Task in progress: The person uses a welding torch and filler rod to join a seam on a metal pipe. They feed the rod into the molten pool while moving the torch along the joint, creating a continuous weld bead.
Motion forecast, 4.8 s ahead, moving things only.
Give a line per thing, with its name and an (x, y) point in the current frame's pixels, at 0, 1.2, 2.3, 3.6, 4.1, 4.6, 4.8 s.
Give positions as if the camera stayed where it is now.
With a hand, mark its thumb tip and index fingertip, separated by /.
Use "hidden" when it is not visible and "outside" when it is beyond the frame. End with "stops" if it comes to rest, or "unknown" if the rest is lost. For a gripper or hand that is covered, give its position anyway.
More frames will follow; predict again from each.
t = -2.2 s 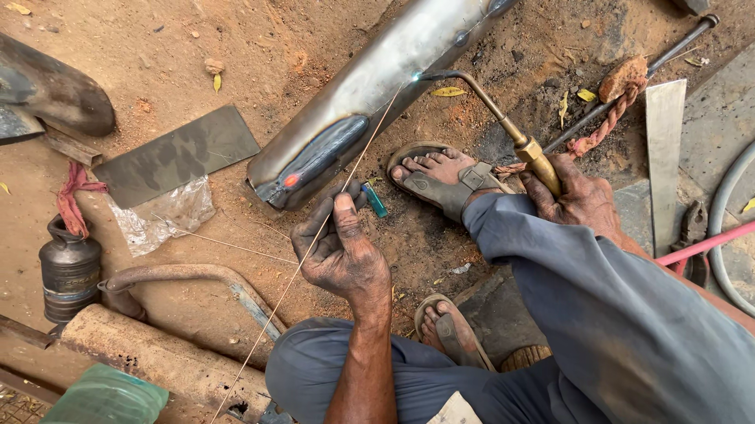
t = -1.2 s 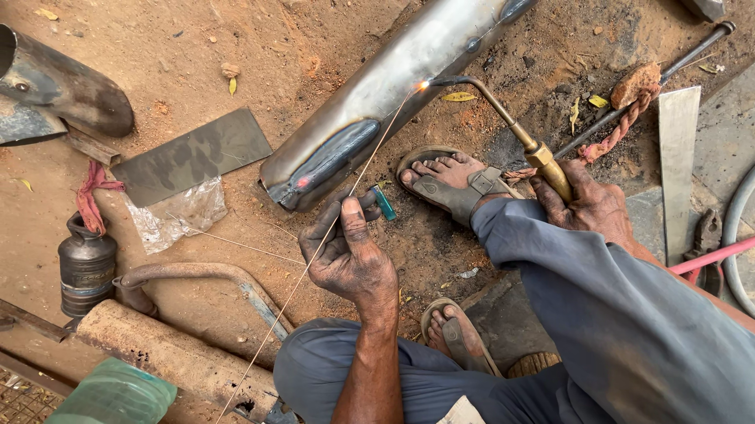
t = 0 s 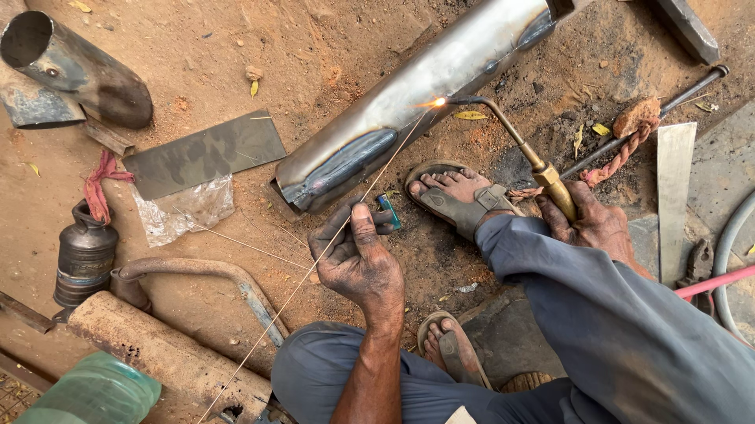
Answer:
thin filler rod: (320, 257) (320, 261) (318, 263) (316, 267) stops

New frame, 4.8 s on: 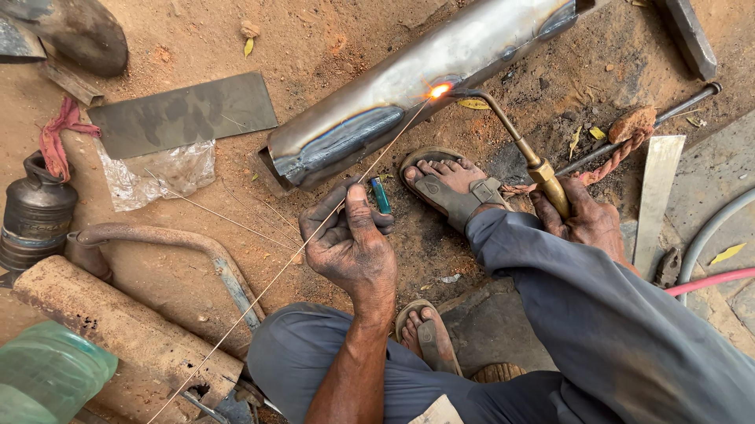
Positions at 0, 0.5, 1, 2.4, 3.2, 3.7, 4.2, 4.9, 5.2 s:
thin filler rod: (301, 250) (299, 251) (298, 252) (295, 252) (291, 255) (288, 256) (283, 257) stops
left hand: (356, 191)/(345, 192) (357, 193)/(346, 194) (358, 195)/(347, 196) (351, 194)/(339, 194) (349, 195)/(339, 197) (346, 196)/(335, 198) (342, 197)/(330, 197) stops

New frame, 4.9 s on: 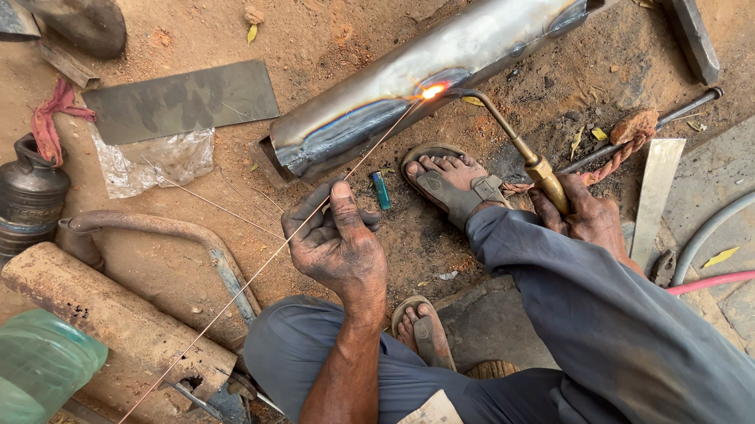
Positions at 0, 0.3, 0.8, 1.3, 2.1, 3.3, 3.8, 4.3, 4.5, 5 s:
thin filler rod: (282, 249) (280, 249) (279, 250) (279, 251) (277, 255) (273, 256) (270, 259) stops

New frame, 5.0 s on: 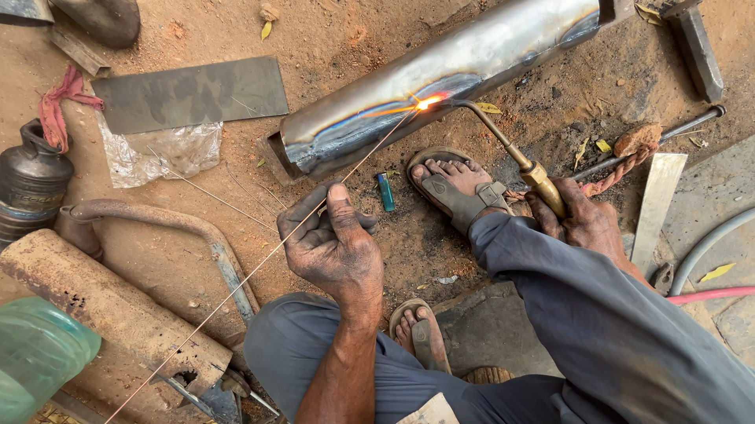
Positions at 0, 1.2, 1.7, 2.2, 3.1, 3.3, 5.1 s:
left hand: (338, 189)/(325, 193) (334, 192)/(322, 193) (333, 193)/(320, 195) (330, 191)/(318, 193) (339, 191)/(326, 193) (338, 191)/(326, 193) (176, 199)/(161, 182)

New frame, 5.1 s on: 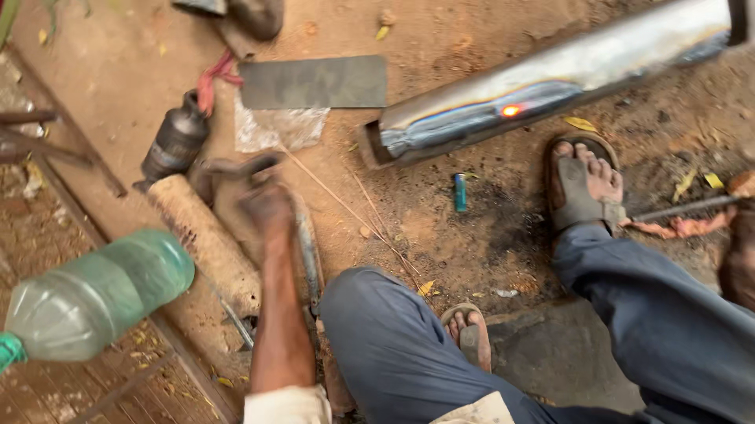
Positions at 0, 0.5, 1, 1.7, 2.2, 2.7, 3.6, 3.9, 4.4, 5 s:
brass welding torch: hidden hidden outside (524, 142) (498, 165) (506, 169) (566, 151) outside outside outside
thin filler rod: hidden (401, 70) hidden hidden (459, 66) (478, 74) hidden hidden (439, 105) (448, 117)
shiny steel pipe with welded seam: (549, 87) (549, 87) (549, 87) (549, 87) (521, 91) (521, 90) (535, 87) stops
left hand: (280, 167)/(272, 151) (389, 126)/(390, 105) (379, 117)/(384, 99) (567, 153)/(539, 175) (536, 171)/(522, 181) (548, 174)/(539, 174) (612, 171)/(597, 157) (556, 158)/(578, 140) (485, 98)/(458, 86) (503, 100)/(490, 94)

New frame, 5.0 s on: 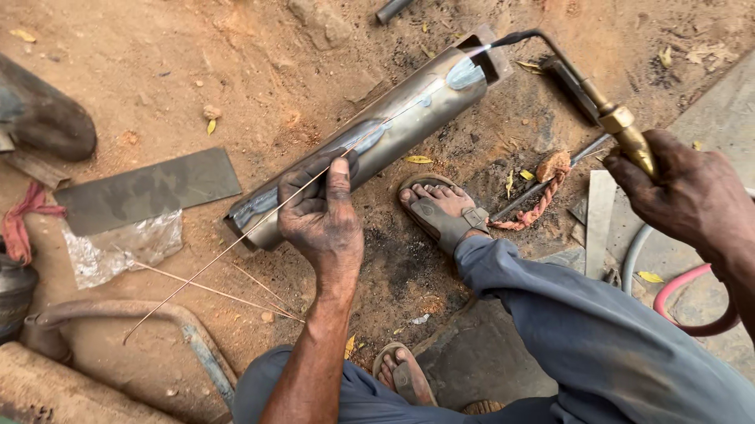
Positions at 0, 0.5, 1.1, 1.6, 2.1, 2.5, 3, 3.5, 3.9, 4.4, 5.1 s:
brass welding torch: (616, 120) (584, 129) (592, 120) (578, 130) stops
thin filler rod: (295, 194) (303, 191) (287, 195) (284, 196) stops
left hand: (338, 167)/(326, 163) (355, 159)/(344, 156) (344, 160)/(334, 157) stops
right hand: (615, 170)/(640, 167) (592, 172)/(607, 157) (599, 164)/(622, 154) (587, 170)/(606, 158) stops

